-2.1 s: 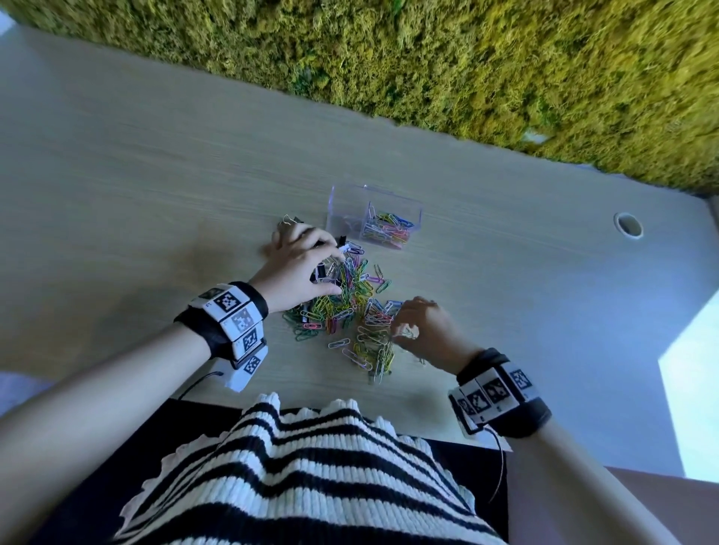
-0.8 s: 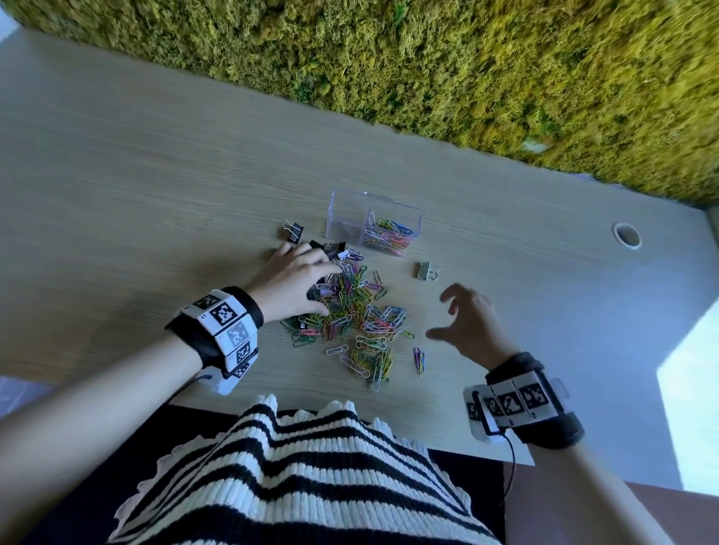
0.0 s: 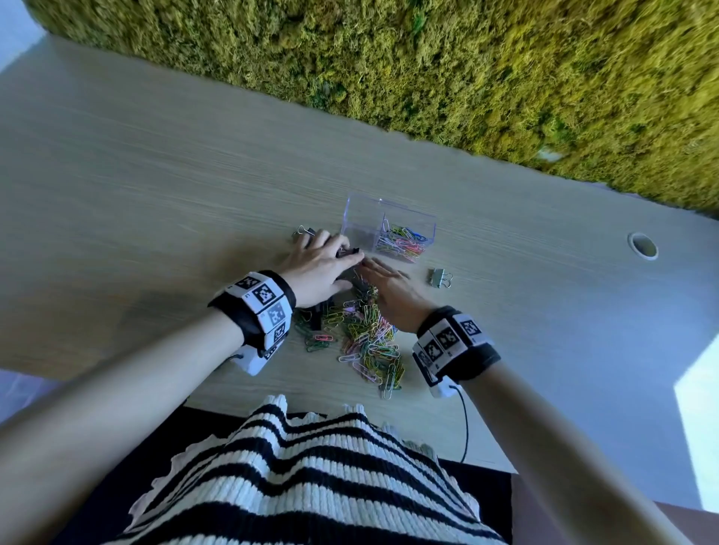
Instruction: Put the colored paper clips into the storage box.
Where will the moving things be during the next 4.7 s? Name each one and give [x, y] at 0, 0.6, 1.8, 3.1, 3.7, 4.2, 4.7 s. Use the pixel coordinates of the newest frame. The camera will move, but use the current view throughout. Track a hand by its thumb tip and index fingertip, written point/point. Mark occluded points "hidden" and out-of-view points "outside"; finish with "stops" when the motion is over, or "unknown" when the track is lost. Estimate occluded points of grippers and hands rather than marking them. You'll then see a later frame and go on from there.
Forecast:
bunch of colored paper clips: [364, 327] [365, 322] [371, 320] [371, 320] [356, 321] [354, 314] [365, 322]
left hand: [352, 284]/[362, 252] [350, 285]/[353, 253] [361, 280]/[361, 257] [375, 286]/[373, 279] [343, 248]/[341, 244] [332, 261]/[326, 256] [355, 299]/[355, 294]
right hand: [383, 296]/[358, 260] [367, 333]/[371, 294] [415, 209]/[417, 201] [418, 239]/[426, 205] [366, 322]/[375, 285] [363, 315]/[361, 293] [388, 301]/[391, 290]

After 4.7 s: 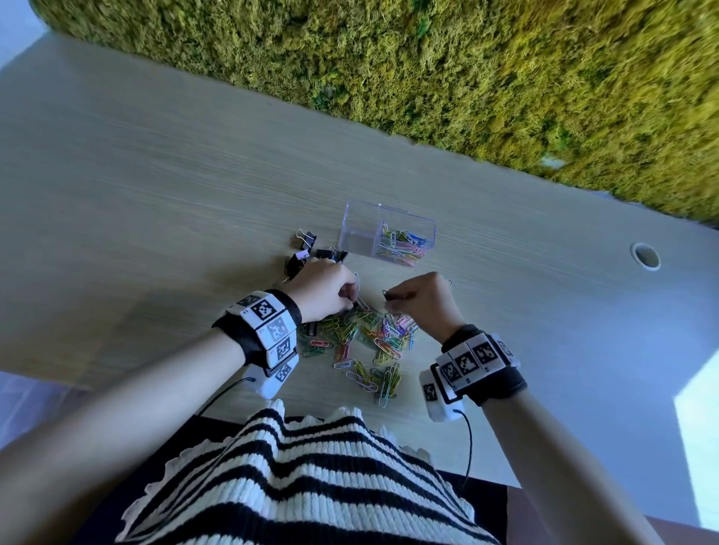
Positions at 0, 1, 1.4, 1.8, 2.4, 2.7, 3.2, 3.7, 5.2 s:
bunch of colored paper clips: [368, 335] [368, 335] [368, 335] [368, 335] [339, 330] [356, 329] stops
black binder clip: hidden hidden hidden [336, 269] [336, 269] [336, 269] [340, 272] [355, 265] [355, 265]
left hand: [353, 305]/[352, 300] [345, 289]/[345, 292] [344, 270]/[344, 269] [299, 240]/[299, 245] [318, 282]/[323, 274] [317, 282]/[316, 280] [323, 270]/[339, 264] [333, 277]/[344, 265] [343, 271]/[341, 253]
right hand: [386, 307]/[389, 296] [443, 231]/[418, 210] [426, 244]/[403, 218] [362, 297]/[345, 273] [367, 307]/[330, 293] [391, 308]/[363, 303] [383, 296]/[347, 271] [369, 316]/[363, 291] [399, 309]/[398, 302]

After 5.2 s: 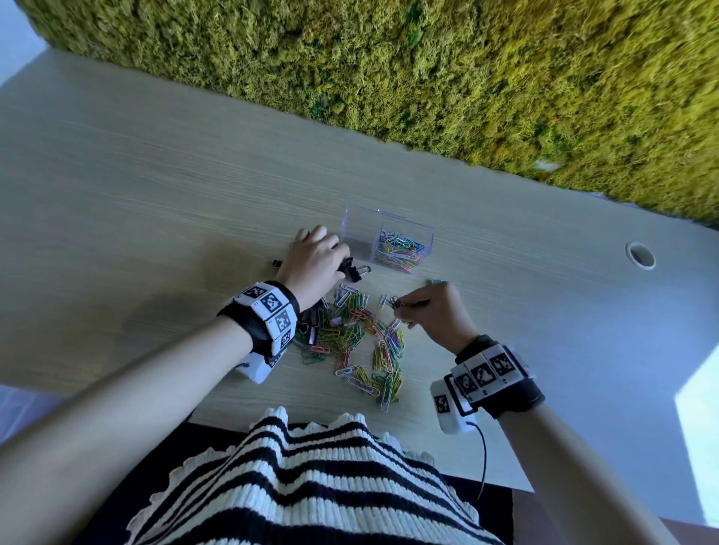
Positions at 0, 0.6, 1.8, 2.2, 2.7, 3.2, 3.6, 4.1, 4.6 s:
left hand: [342, 277]/[340, 260] [327, 275]/[319, 268] [319, 196]/[362, 176] [275, 207]/[300, 186] [255, 292]/[264, 267] [256, 281]/[257, 283] [265, 281]/[265, 280] [398, 230]/[400, 221] [333, 237]/[333, 226]
right hand: [398, 313]/[398, 307] [402, 233]/[399, 227] [454, 232]/[431, 190] [452, 251]/[425, 210] [375, 308]/[361, 282] [363, 330]/[354, 294] [369, 325]/[360, 309] [386, 315]/[381, 308] [423, 224]/[421, 213]

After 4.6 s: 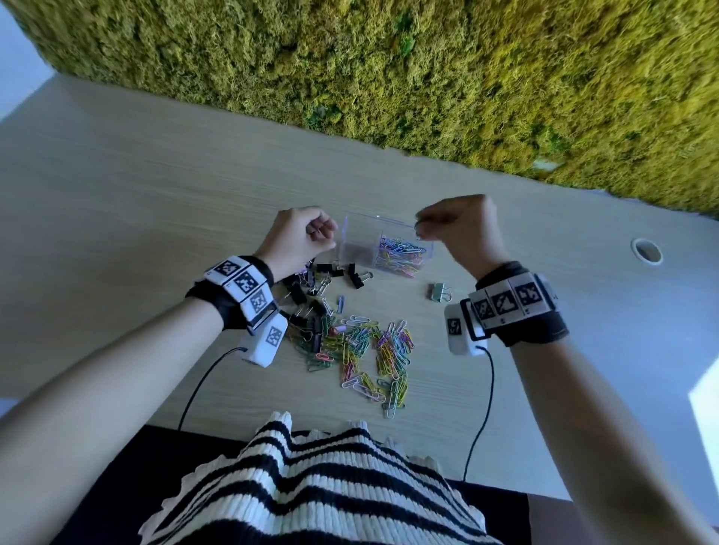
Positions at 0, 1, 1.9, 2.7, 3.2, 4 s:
left hand: [334, 245]/[333, 234] [296, 276]/[296, 266] [292, 273]/[296, 267] [318, 302]/[324, 286] [319, 300]/[324, 286] [321, 294]/[317, 294]
right hand: [422, 229]/[420, 218] [380, 303]/[357, 304] [338, 283]/[299, 264] [352, 361]/[342, 307] [376, 318]/[372, 311] [406, 269]/[405, 246]

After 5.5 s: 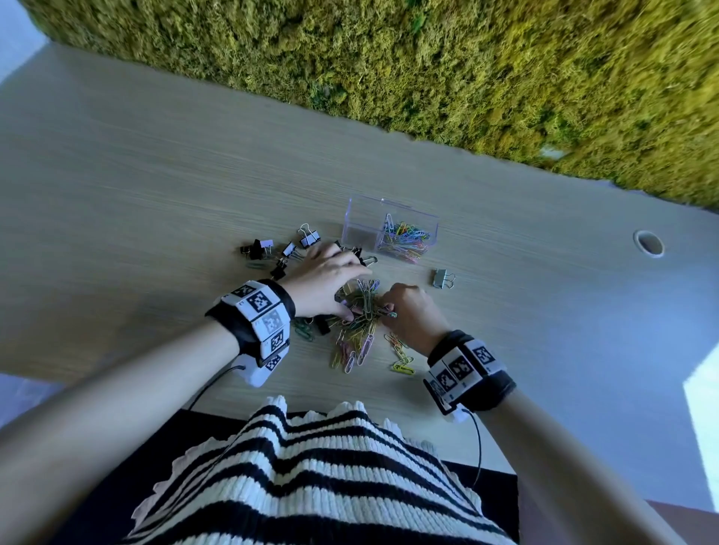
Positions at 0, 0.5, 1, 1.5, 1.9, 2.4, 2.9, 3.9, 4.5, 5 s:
bunch of colored paper clips: [363, 317] [374, 328] [374, 328] [374, 328] [395, 327] [384, 317] [381, 321] [381, 321] [381, 321] [368, 322]
left hand: [357, 321]/[370, 272] [368, 311]/[376, 287] [368, 311]/[377, 292] [381, 323]/[396, 282] [389, 329]/[406, 299] [370, 328]/[376, 282] [365, 323]/[374, 294] [383, 296]/[383, 289] [419, 229]/[420, 215] [344, 304]/[346, 280]
right hand: [381, 315]/[377, 307] [416, 247]/[418, 239] [408, 230]/[412, 214] [414, 291]/[416, 270] [403, 352]/[420, 326] [406, 314]/[400, 310] [428, 222]/[429, 209] [449, 253]/[445, 246] [441, 284]/[436, 274] [371, 331]/[370, 306]

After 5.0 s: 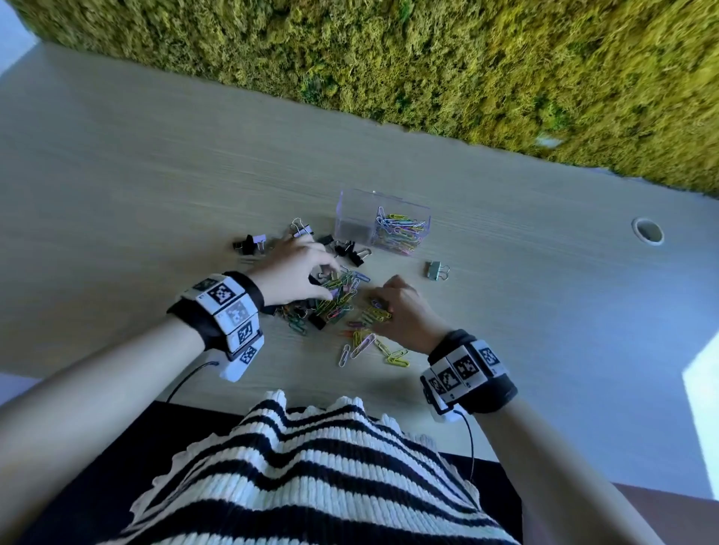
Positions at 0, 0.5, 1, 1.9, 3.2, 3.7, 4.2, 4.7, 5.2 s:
bunch of colored paper clips: [362, 316] [360, 307] [349, 304] [349, 304] [364, 307] [365, 319] [374, 314] [365, 313] [347, 302]
left hand: [336, 298]/[339, 274] [336, 312]/[339, 254] [335, 318]/[340, 261] [324, 280]/[343, 271] [359, 298]/[353, 288] [374, 300]/[364, 290] [368, 311]/[362, 296] [335, 267]/[320, 262] [301, 241]/[292, 238]
right hand: [365, 324]/[364, 299] [360, 323]/[351, 298] [391, 289]/[391, 287] [362, 273]/[346, 265] [367, 322]/[367, 288] [376, 308]/[373, 307] [393, 359]/[402, 309] [362, 336]/[364, 270] [380, 306]/[366, 308]

